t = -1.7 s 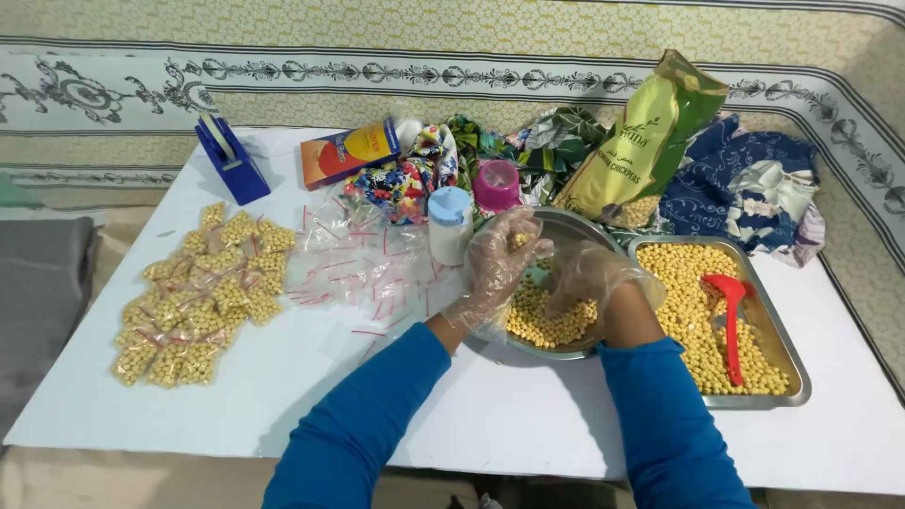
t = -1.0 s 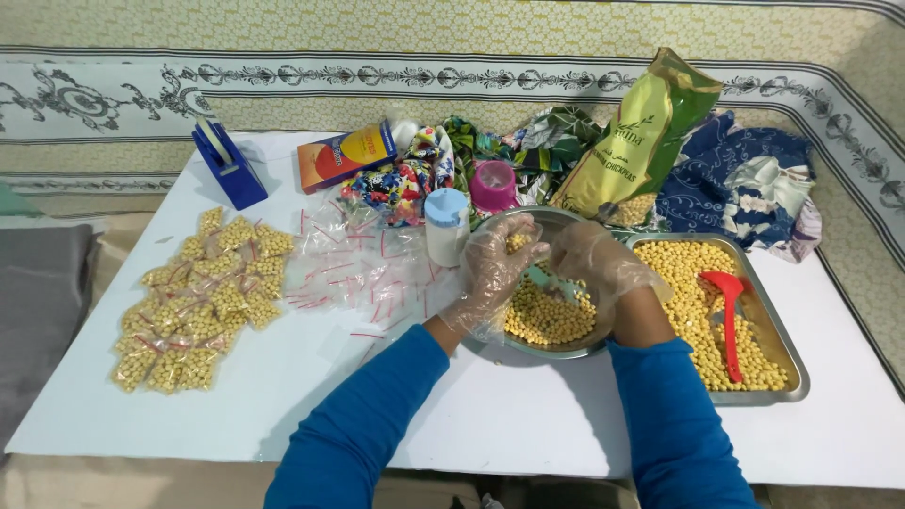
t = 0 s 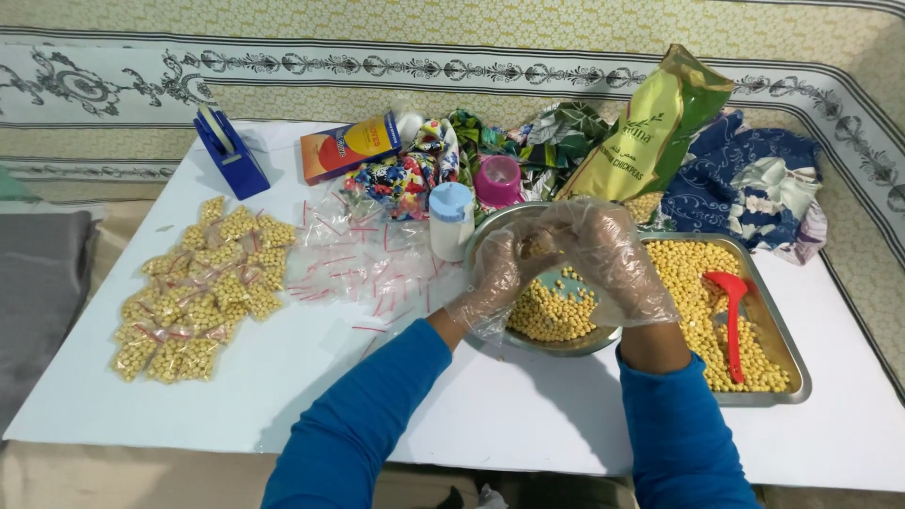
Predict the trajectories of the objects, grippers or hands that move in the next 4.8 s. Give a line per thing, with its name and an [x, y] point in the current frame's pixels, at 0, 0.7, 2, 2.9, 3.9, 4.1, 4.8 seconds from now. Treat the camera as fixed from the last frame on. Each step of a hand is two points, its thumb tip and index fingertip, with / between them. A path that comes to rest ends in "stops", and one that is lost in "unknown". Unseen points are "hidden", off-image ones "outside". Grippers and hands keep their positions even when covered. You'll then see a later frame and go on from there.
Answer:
left hand: [568, 252]/[546, 222] [568, 254]/[542, 222] [549, 239]/[535, 213] [542, 236]/[534, 209] [553, 244]/[543, 225] [552, 246]/[541, 226] [548, 234]/[550, 222]

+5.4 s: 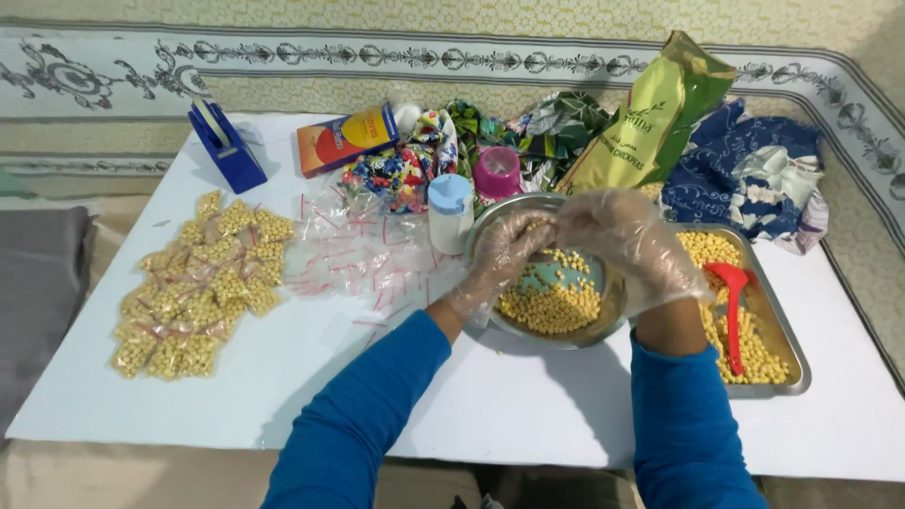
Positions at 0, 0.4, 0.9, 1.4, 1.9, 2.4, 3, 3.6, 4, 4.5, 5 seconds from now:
small clear zip bag of chickpeas: [539, 230] [548, 239] [549, 246] [557, 253] [560, 264] [563, 267] [562, 265] [559, 241] [557, 247] [556, 255] [500, 261]
left hand: [550, 231]/[553, 222] [556, 240]/[555, 226] [559, 234]/[552, 225] [570, 251]/[553, 208] [571, 256]/[559, 212] [564, 240]/[559, 210] [556, 238]/[557, 207] [579, 251]/[565, 238] [555, 228]/[555, 219] [549, 231]/[549, 228] [487, 225]/[493, 220]
right hand: [559, 244]/[554, 232] [561, 244]/[562, 237] [569, 252]/[565, 249] [569, 250]/[565, 250] [577, 253]/[571, 245] [568, 247]/[570, 247] [564, 238]/[562, 243] [583, 234]/[568, 233] [569, 234]/[563, 232] [565, 230]/[560, 227] [503, 234]/[500, 232]

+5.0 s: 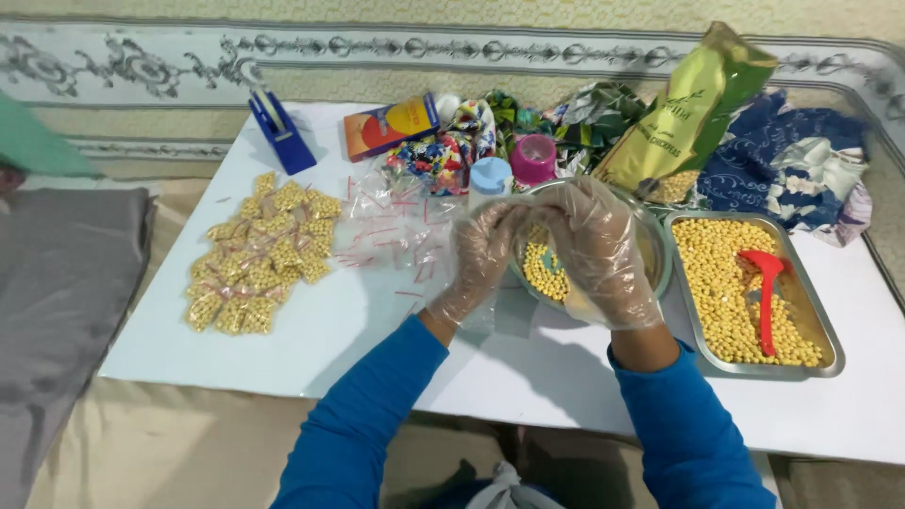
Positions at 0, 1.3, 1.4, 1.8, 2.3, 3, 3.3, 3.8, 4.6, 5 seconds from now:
small clear zip bag of chickpeas: [534, 230] [217, 253] [230, 248] hidden hidden hidden hidden hidden hidden hidden
left hand: [523, 197]/[528, 193] [184, 221]/[188, 225] [198, 222]/[202, 220] [273, 256]/[250, 215] [284, 231]/[239, 185] [423, 214]/[425, 205] [411, 208]/[402, 173] [436, 203]/[406, 164] [422, 193]/[401, 166] [428, 204]/[405, 161]
right hand: [540, 204]/[537, 201] [216, 226]/[218, 222] [241, 220]/[243, 216] [246, 213]/[248, 204] [311, 198]/[301, 182] [424, 202]/[434, 205] [428, 201]/[434, 193] [414, 182]/[406, 180] [407, 188]/[397, 187] [399, 186]/[395, 206]

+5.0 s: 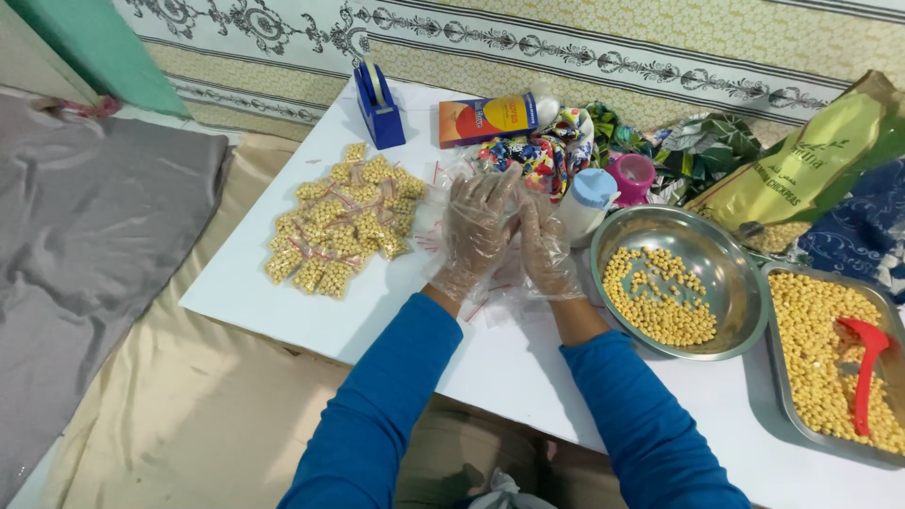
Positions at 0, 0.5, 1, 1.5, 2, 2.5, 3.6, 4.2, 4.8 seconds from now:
small clear zip bag with red seal: [515, 219] [517, 222] [531, 224] [646, 237] [686, 234] [674, 224] [689, 222] [692, 230] [658, 227]
left hand: [524, 213]/[517, 168] [506, 207]/[506, 177] [533, 200]/[535, 187] [686, 259]/[657, 206] [694, 250]/[678, 214] [675, 250]/[693, 204] [675, 233]/[680, 216] [684, 255]/[697, 221] [693, 224]/[670, 204]
right hand: [512, 191]/[499, 210] [515, 187]/[504, 194] [535, 208]/[533, 199] [664, 234]/[663, 228] [702, 229]/[698, 221] [674, 231]/[682, 213] [696, 230]/[693, 203] [685, 235]/[693, 198] [656, 275]/[664, 254]

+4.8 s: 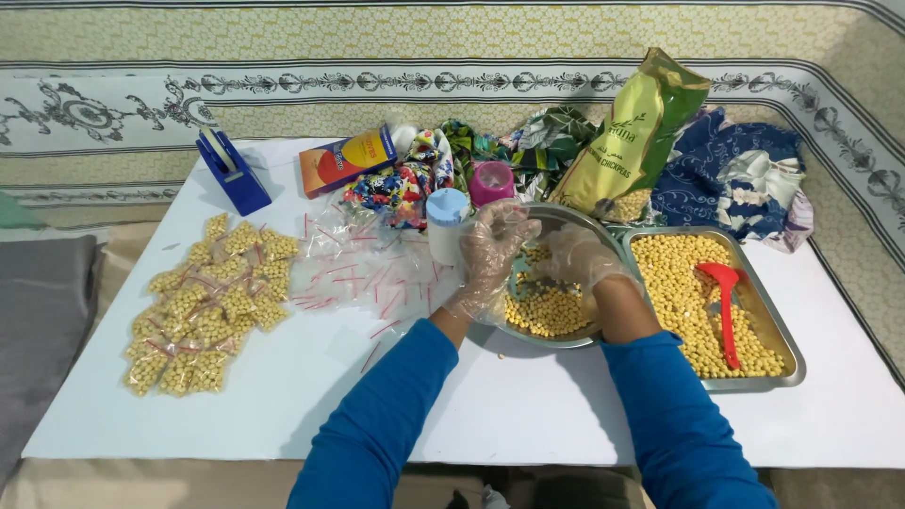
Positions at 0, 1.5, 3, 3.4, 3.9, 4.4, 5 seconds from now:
small clear zip bag with red seal: [515, 230] [523, 246] [530, 249] [531, 249] [533, 245] [526, 235] [510, 230]
left hand: [542, 220]/[520, 206] [553, 250]/[536, 226] [551, 265]/[532, 240] [542, 254]/[531, 241] [568, 262]/[546, 229] [532, 224]/[522, 214] [534, 211]/[511, 194]
right hand: [537, 271]/[542, 248] [559, 277]/[556, 271] [535, 238]/[528, 217] [552, 234]/[535, 220] [548, 221]/[532, 210] [535, 223]/[528, 210] [517, 296]/[506, 293]

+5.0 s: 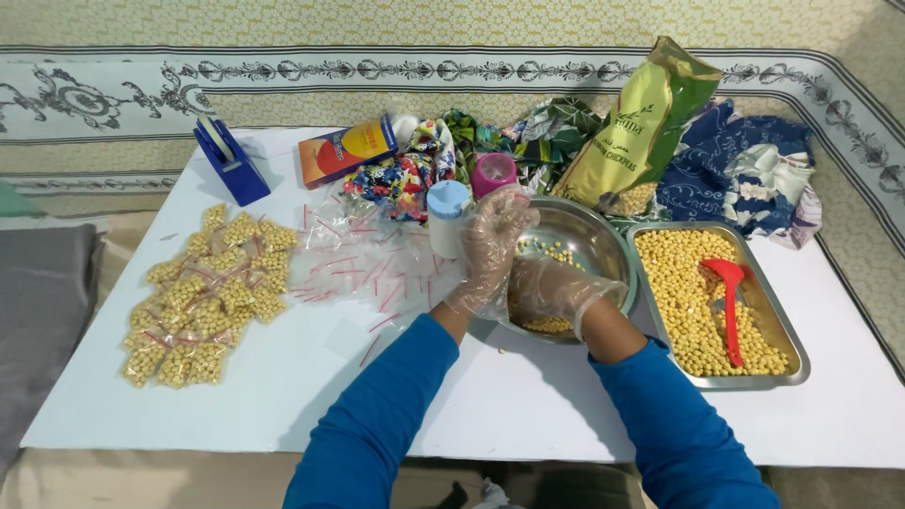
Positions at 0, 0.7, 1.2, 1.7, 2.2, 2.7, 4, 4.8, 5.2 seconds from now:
small clear zip bag with red seal: [515, 222] [515, 224] [517, 232] [530, 241] [531, 240] [518, 234] [513, 233] [528, 244] [532, 247]
left hand: [540, 203]/[516, 185] [552, 219]/[529, 195] [550, 230]/[533, 204] [558, 246]/[545, 217] [565, 243]/[545, 223] [548, 229]/[532, 212] [547, 224]/[528, 205] [555, 245]/[544, 224] [559, 251]/[541, 231]
right hand: [520, 289]/[509, 286] [522, 315]/[529, 263] [544, 269]/[544, 258] [547, 225]/[538, 231] [552, 218]/[535, 205] [547, 279]/[547, 250] [526, 272]/[524, 267] [548, 230]/[544, 221] [546, 228]/[541, 216]

